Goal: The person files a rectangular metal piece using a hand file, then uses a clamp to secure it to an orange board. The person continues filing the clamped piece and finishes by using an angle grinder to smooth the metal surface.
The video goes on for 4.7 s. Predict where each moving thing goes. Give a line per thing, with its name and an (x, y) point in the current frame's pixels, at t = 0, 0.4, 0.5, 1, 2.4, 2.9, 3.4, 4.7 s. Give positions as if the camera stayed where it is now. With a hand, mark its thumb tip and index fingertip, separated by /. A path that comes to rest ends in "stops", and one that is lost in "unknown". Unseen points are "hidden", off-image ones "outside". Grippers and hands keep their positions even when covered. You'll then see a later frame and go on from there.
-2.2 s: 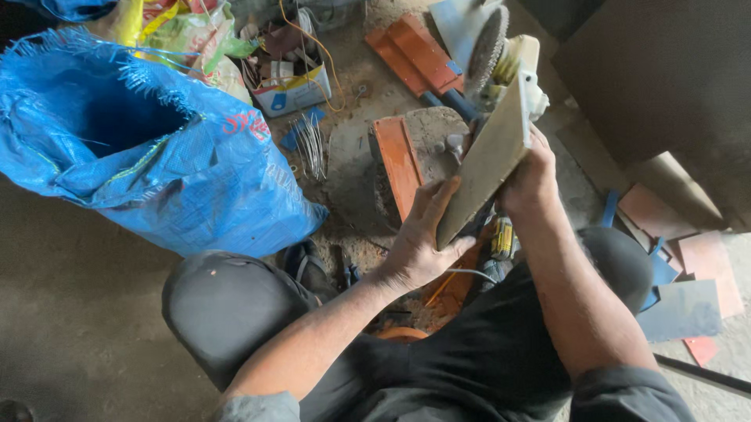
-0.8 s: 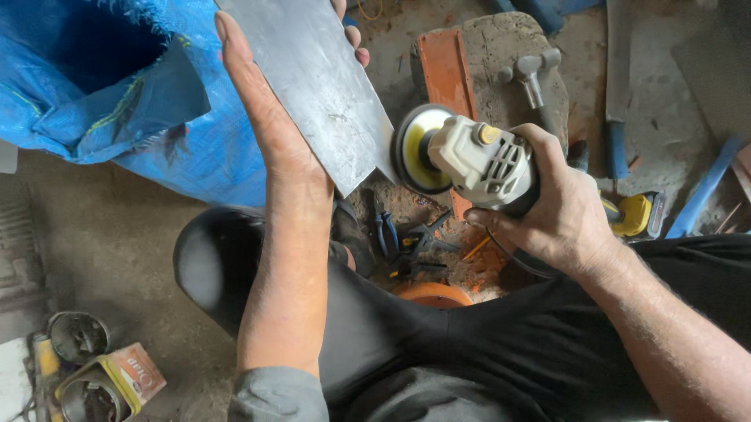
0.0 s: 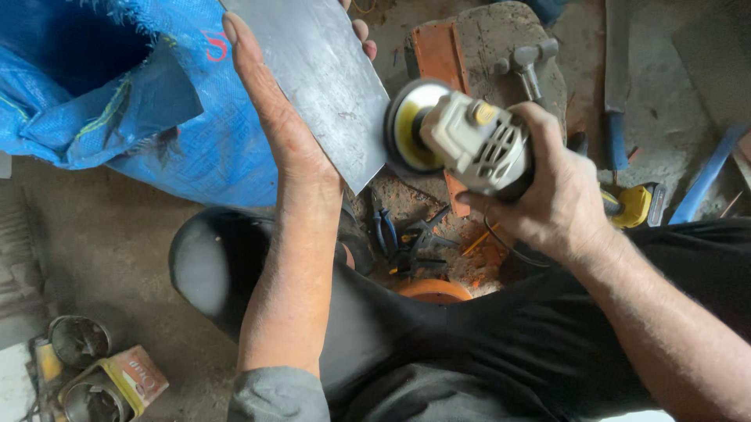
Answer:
rectangular metal plate: (309, 64) (321, 67) (321, 68) (299, 59) (320, 61) (337, 66) (335, 68) (308, 57)
angle grinder with yellow disc: (469, 143) (455, 162) (455, 156) (476, 154) (451, 162) (470, 128) (459, 137) (466, 149)
left hand: (223, 29)/outside (237, 30)/(325, 1) (238, 29)/(326, 2) (206, 35)/outside (249, 37)/(329, 7) (272, 49)/(351, 14) (276, 54)/(349, 19) (236, 43)/(307, 5)
right hand: (463, 204)/(511, 109) (458, 216)/(499, 119) (462, 207)/(504, 119) (477, 210)/(521, 121) (452, 214)/(493, 118) (453, 190)/(505, 100) (455, 193)/(508, 104) (461, 209)/(506, 121)

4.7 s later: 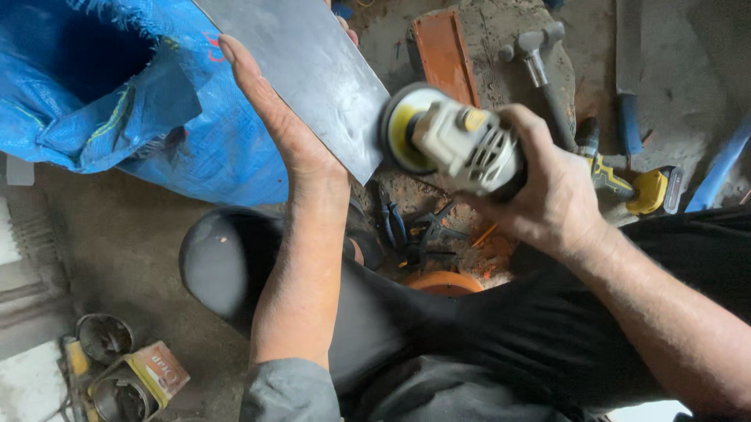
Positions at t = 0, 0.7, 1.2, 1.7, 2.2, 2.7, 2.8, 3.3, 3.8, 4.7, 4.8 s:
rectangular metal plate: (299, 61) (317, 67) (298, 60) (324, 62) (348, 61) (375, 70) (376, 74) (394, 79) (409, 94) (408, 117) (414, 111)
angle grinder with yellow disc: (464, 144) (463, 124) (463, 161) (465, 142) (474, 117) (472, 132) (491, 95) (495, 96) (514, 92) (487, 139) (456, 178)
left hand: (227, 52)/(296, 9) (248, 57)/(324, 19) (213, 56)/(285, 8) (260, 61)/(330, 18) (284, 66)/(351, 17) (324, 71)/(387, 43) (329, 75)/(386, 49) (357, 80)/(416, 63) (377, 84)/(436, 73) (382, 79)/(426, 78) (382, 81)/(420, 77)
right hand: (462, 205)/(502, 114) (451, 195)/(496, 103) (472, 210)/(510, 118) (457, 202)/(500, 107) (465, 183)/(518, 91) (464, 177)/(529, 80) (469, 165)/(538, 72) (485, 154)/(563, 63) (491, 142)/(583, 43) (482, 189)/(530, 107) (472, 218)/(495, 140)

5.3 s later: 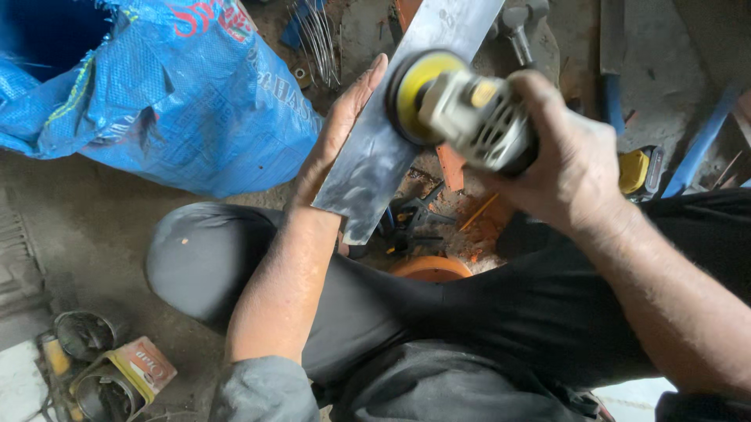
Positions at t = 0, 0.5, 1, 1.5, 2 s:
rectangular metal plate: (387, 103) (411, 100) (390, 99) (412, 76) (398, 77)
angle grinder with yellow disc: (472, 115) (518, 58) (472, 116) (460, 141) (462, 148)
left hand: (374, 59)/(419, 58) (379, 67)/(431, 63) (369, 70)/(416, 65) (374, 64)/(417, 57) (365, 51)/(407, 42)
right hand: (474, 161)/(517, 78) (495, 125)/(562, 35) (468, 174)/(505, 87) (461, 196)/(494, 109) (466, 195)/(494, 113)

